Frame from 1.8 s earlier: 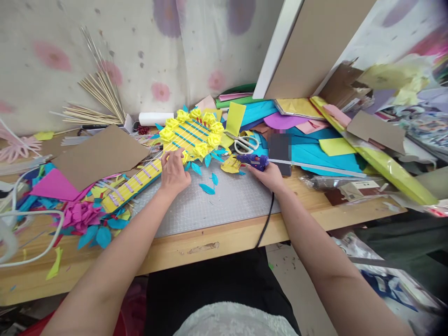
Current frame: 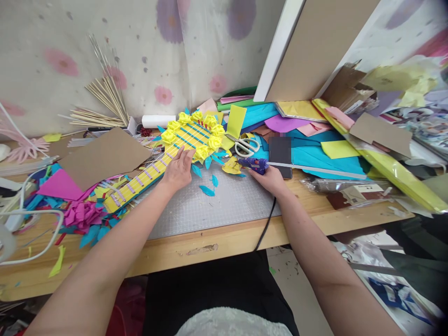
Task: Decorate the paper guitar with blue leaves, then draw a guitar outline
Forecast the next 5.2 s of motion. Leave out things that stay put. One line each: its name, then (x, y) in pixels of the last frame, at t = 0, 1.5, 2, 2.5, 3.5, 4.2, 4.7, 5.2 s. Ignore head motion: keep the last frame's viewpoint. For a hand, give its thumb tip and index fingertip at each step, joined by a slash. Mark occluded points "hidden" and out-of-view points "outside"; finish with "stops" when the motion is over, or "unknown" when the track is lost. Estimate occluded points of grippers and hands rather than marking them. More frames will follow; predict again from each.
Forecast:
yellow paper guitar with flowers: (177, 147) (177, 147) (175, 147) (164, 144) (135, 137) (130, 144) (127, 147) (141, 138)
left hand: (187, 168)/(198, 151) (165, 176)/(152, 157) (177, 169)/(168, 150) unknown
right hand: (249, 170)/(254, 172) (250, 173)/(256, 170) (252, 173)/(258, 172) (261, 176)/(261, 169) (212, 151)/(217, 148) (203, 133)/(206, 125) (190, 146)/(185, 140) unknown

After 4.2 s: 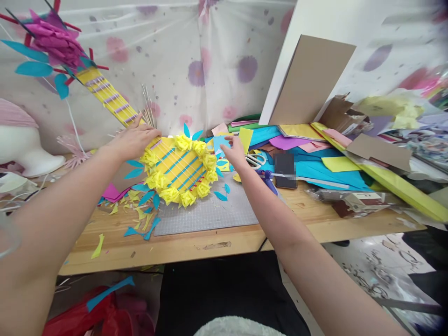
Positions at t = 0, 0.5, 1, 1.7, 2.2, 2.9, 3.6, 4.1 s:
yellow paper guitar with flowers: (165, 154) (163, 156) (173, 150) (186, 141) (184, 149) (187, 150) (177, 138) (158, 129)
left hand: (142, 143)/(159, 137) (149, 147)/(164, 139) (145, 134)/(146, 105) (169, 180)/(169, 178) (165, 188)/(164, 185) (164, 188)/(163, 183) (158, 179)/(155, 174) (149, 173)/(145, 169)
right hand: (220, 147)/(222, 141) (209, 157)/(205, 152) unknown

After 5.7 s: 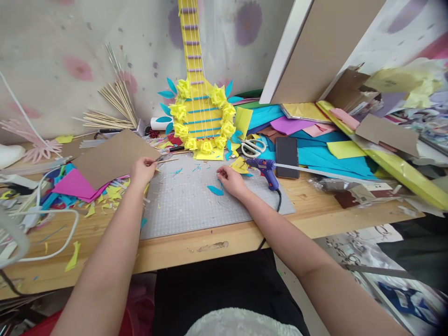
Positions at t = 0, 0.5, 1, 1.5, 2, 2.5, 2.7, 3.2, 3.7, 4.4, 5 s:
white-handled scissors: (249, 146) (249, 146) (249, 146) (247, 151) (249, 145) (257, 140) (232, 166) (193, 177) (188, 178) (185, 177) (180, 173)
thin wire stem: hidden (169, 160) hidden hidden hidden (169, 168) (172, 165) (175, 172) (172, 174) (172, 175) (165, 171)
right hand: (220, 176)/(217, 173) (221, 177)/(218, 174) (220, 176)/(217, 174) (243, 147)/(243, 145) (251, 145)/(252, 141) (244, 135)/(254, 134) (234, 170)/(233, 167) (191, 191)/(196, 172) (195, 182)/(194, 177) (190, 183)/(191, 183) (182, 178)/(185, 177)

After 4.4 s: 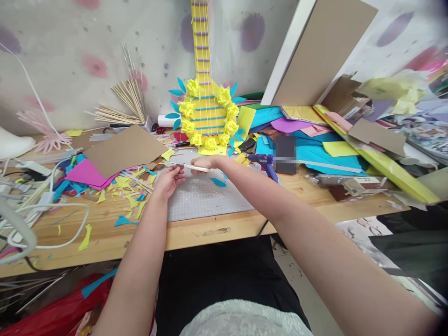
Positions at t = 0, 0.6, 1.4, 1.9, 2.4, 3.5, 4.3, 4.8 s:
white-handled scissors: (192, 167) (187, 164) (250, 139) hidden hidden (259, 140) stops
small blue paper leaf: (225, 174) (225, 174) (225, 174) (225, 174) (225, 174) hidden (214, 170) (211, 168)
thin wire stem: (178, 166) (172, 162) hidden hidden (186, 162) (199, 164) (203, 166) (204, 167)
left hand: (179, 168)/(181, 167) (171, 164)/(172, 165) (181, 147)/(183, 149) unknown
right hand: (196, 174)/(197, 174) (189, 169)/(190, 169) (259, 139)/(257, 140) (251, 136)/(253, 135) (241, 133)/(243, 131) (224, 168)/(218, 165) (215, 169)/(213, 161) (214, 167)/(215, 161)

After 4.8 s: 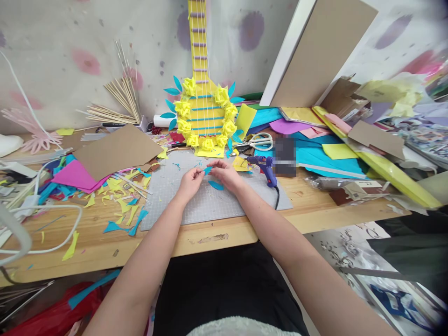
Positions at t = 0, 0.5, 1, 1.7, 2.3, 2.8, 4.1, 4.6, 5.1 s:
purple hot glue gun: (265, 163) (265, 163) (265, 163) (265, 163) (265, 163) (265, 163) (224, 163) stops
small blue paper leaf: (208, 171) (204, 173) (200, 167) (198, 168) (224, 162) (230, 161) (198, 165) stops
thin wire stem: (201, 170) (191, 166) hidden hidden hidden hidden hidden hidden hidden
left hand: (205, 171)/(203, 176) (200, 167)/(199, 168) (202, 167)/(198, 169) (203, 169)/(199, 169) (222, 160)/(223, 167) (233, 164)/(234, 171) (195, 165)/(196, 165) stops
right hand: (210, 170)/(212, 164) (206, 170)/(210, 165) (201, 173)/(204, 166) (200, 172)/(203, 168) (259, 187)/(265, 191) (255, 168)/(258, 171) (215, 167)/(218, 170) stops

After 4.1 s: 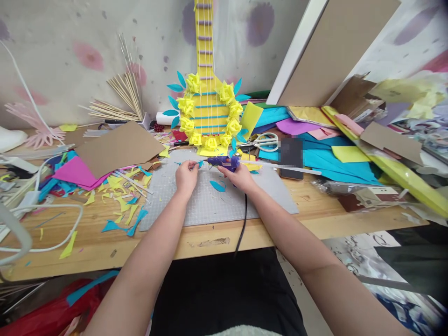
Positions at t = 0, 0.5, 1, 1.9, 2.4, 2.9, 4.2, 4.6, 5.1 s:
purple hot glue gun: (227, 163) (224, 165) (224, 164) (271, 156) (263, 161) stops
small blue paper leaf: (200, 164) (200, 164) (200, 165) (199, 160) (193, 157) (193, 160) (203, 170) stops
left hand: (197, 164)/(198, 165) (198, 165)/(197, 165) (198, 165)/(198, 165) (196, 162)/(196, 162) (191, 159)/(190, 159) (192, 160)/(193, 159) (204, 169)/(201, 170) stops
right hand: (217, 167)/(220, 170) (215, 169)/(218, 170) (215, 168)/(217, 169) (257, 159)/(261, 166) (256, 170)/(268, 168) (199, 173)/(198, 171) (217, 165)/(219, 167) (216, 166)/(217, 168) (214, 167)/(215, 169)

